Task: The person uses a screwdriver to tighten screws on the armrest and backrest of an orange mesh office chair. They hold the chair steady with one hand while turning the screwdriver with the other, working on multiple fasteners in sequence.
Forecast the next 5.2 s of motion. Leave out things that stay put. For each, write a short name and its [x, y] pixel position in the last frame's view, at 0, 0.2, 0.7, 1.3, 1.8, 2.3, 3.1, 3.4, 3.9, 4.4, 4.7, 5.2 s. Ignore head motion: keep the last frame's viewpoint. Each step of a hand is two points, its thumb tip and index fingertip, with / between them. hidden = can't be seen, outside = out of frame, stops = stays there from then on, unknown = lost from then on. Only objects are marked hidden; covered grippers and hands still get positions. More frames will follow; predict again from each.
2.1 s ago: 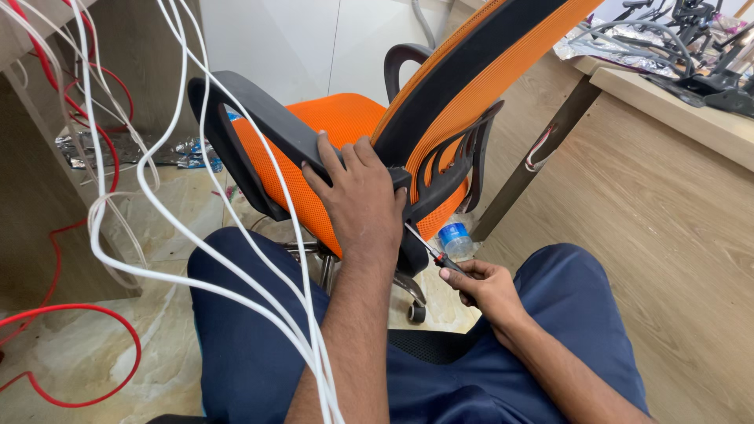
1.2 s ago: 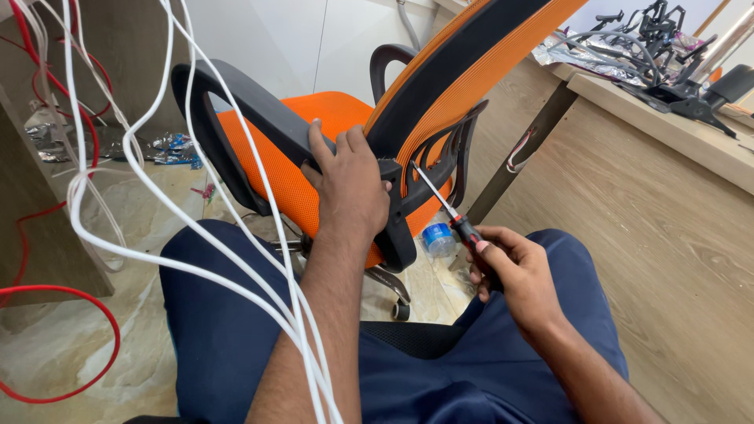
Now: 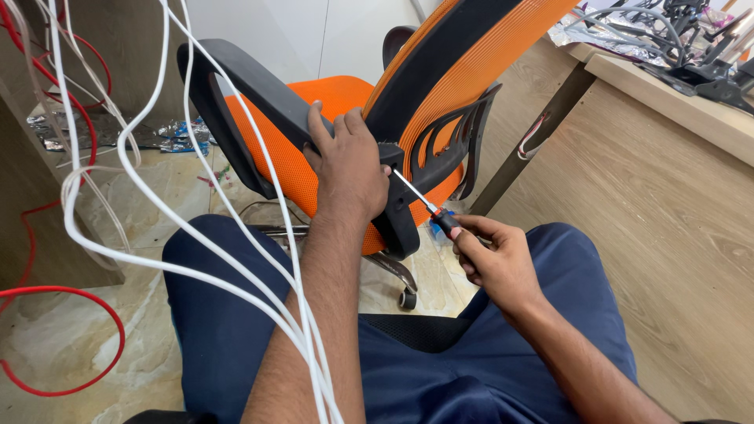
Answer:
red and black screwdriver: [442, 217] [443, 215] [442, 218] [443, 220] [463, 251] [485, 242] [496, 235] [487, 236] [495, 245] [474, 258] stops
orange mesh office chair: [383, 120] [382, 120] [383, 118] [384, 120] [382, 121] [376, 114] [383, 115] [374, 114] [363, 119] [362, 126] stops
left hand: [386, 171]/[351, 115] [384, 172]/[351, 117] [385, 179]/[350, 125] [389, 175]/[352, 119] [337, 169]/[302, 101] [350, 151]/[340, 86] [402, 150]/[398, 120] [386, 135]/[385, 125] [393, 152]/[390, 123] [431, 169]/[430, 136] [430, 177]/[432, 143] [430, 179]/[434, 143]
right hand: [455, 231]/[445, 222] [466, 226]/[447, 229] [463, 224]/[452, 238] [446, 241]/[452, 215] [472, 255]/[460, 264] [494, 253]/[481, 245] [505, 249]/[494, 241] [497, 247]/[487, 242] [504, 255]/[492, 259] [480, 268]/[467, 265] [479, 265]/[467, 261] [482, 264]/[471, 259]

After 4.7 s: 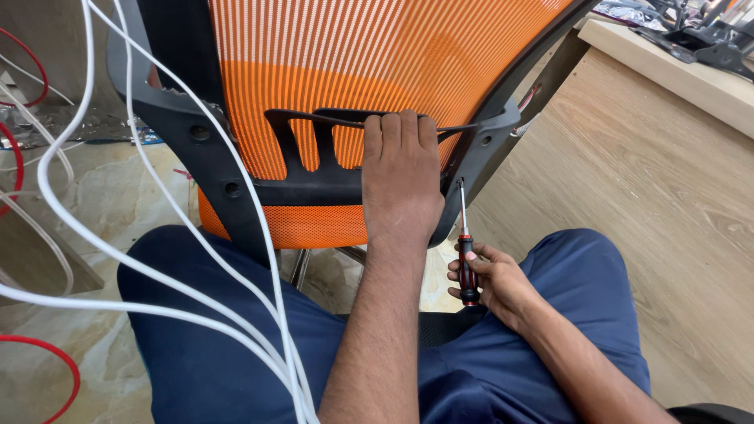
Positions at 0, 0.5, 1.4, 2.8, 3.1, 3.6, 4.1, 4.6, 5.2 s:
red and black screwdriver: [465, 243] [467, 241] [479, 238] [479, 231] [477, 233] [475, 231] [475, 234] [492, 234] [513, 196]
left hand: [413, 166]/[413, 129] [412, 169]/[414, 129] [419, 168]/[418, 143] [414, 172]/[413, 136] [416, 177]/[413, 142] [413, 175]/[411, 146] [416, 176]/[413, 147] [419, 178]/[418, 139] [419, 181]/[421, 138]
right hand: [468, 252]/[457, 248] [472, 252]/[460, 247] [490, 244]/[472, 244] [474, 240]/[483, 237] [477, 238]/[474, 239] [487, 228]/[462, 236] [467, 241]/[475, 235] [503, 229]/[474, 242] [527, 204]/[507, 201]

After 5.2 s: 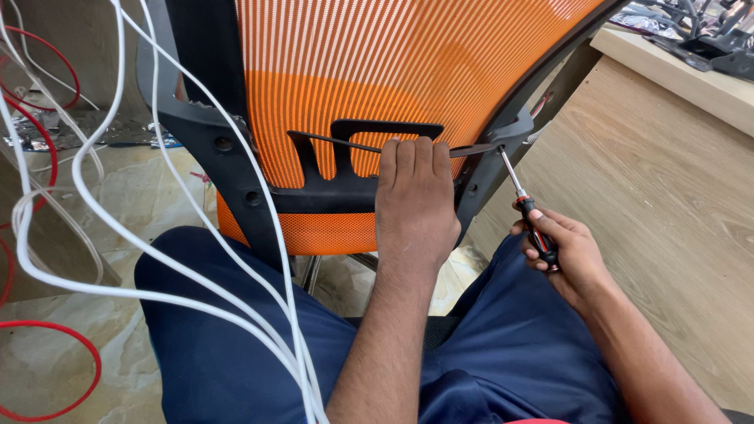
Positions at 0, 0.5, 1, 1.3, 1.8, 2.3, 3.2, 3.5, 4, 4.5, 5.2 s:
red and black screwdriver: [524, 204] [532, 196] [527, 193] [529, 192] [525, 185] [521, 197] [492, 240] [493, 239] stops
orange mesh office chair: [356, 121] [357, 120] [357, 115] [358, 112] [362, 108] [366, 110] [363, 127] stops
left hand: [431, 189]/[433, 146] [436, 189]/[431, 152] [442, 207]/[431, 156] [446, 208]/[431, 144] [451, 183]/[435, 128] [440, 186]/[441, 129] [444, 186]/[442, 139] [444, 191]/[443, 138] stops
right hand: [538, 212]/[518, 209] [551, 196]/[517, 200] [540, 198]/[523, 200] [545, 196]/[527, 197] [540, 186]/[524, 187] [530, 203]/[516, 202] [497, 247]/[486, 250] [497, 246]/[486, 249] [499, 247]/[495, 244] [501, 240]/[494, 244] [485, 248]/[496, 244]

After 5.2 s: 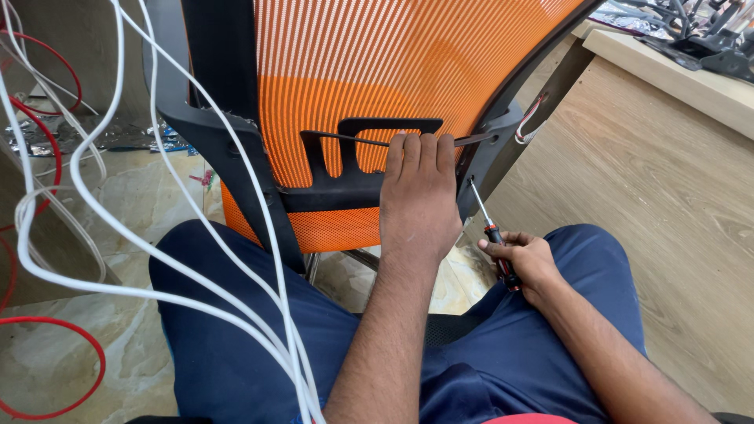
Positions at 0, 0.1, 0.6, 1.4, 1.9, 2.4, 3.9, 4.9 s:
right hand: [481, 244]/[492, 241] [481, 242]/[491, 241] [496, 243]/[483, 244] [506, 233]/[494, 235] [501, 235]/[496, 235] [508, 225]/[487, 239] [492, 236]/[493, 247] [498, 237]/[495, 249]

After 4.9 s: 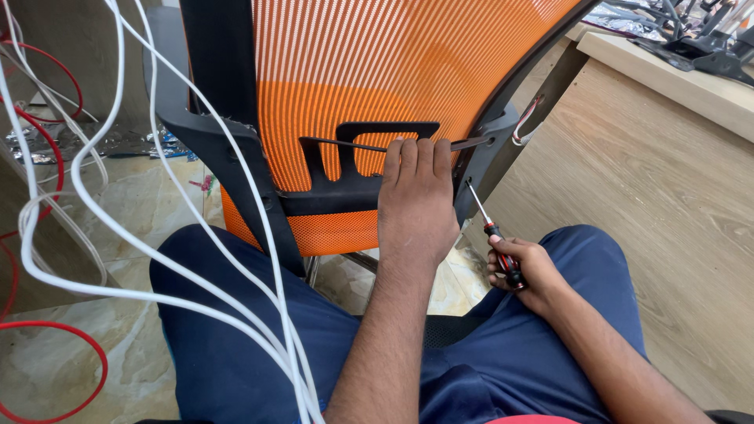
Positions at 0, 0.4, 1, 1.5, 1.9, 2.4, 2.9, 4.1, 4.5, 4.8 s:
red and black screwdriver: [491, 230] [492, 229] [489, 231] [488, 233] [486, 232] [487, 233] [485, 235] [494, 233] [509, 209] [506, 196]
right hand: [497, 239]/[494, 250] [493, 235]/[491, 247] [487, 238]/[490, 249] [483, 238]/[487, 250] [481, 240]/[486, 248] [493, 240]/[479, 248] [492, 236]/[471, 251] [488, 251]/[495, 248] [515, 221]/[498, 222] [514, 209]/[495, 208]

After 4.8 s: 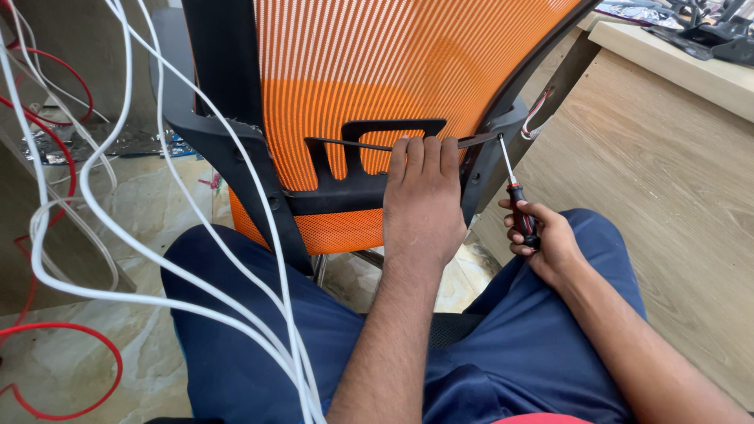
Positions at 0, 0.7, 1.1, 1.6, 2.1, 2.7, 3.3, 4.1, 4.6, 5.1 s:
red and black screwdriver: [515, 192] [513, 192] [514, 192] [516, 194] [528, 189] [536, 184] [534, 184] [529, 189] stops
left hand: [441, 187]/[440, 139] [441, 187]/[441, 143] [444, 180]/[439, 141] [447, 180]/[441, 150] [452, 186]/[437, 168] [444, 189]/[436, 168] [443, 189]/[433, 163] [440, 189]/[433, 161] stops
right hand: [523, 205]/[504, 204] [524, 204]/[499, 207] [524, 204]/[500, 208] [527, 206]/[502, 209] [533, 199]/[522, 211] [558, 189]/[525, 194] [548, 190]/[529, 195] [525, 207]/[543, 197] [524, 200]/[530, 204] [527, 199]/[532, 204]

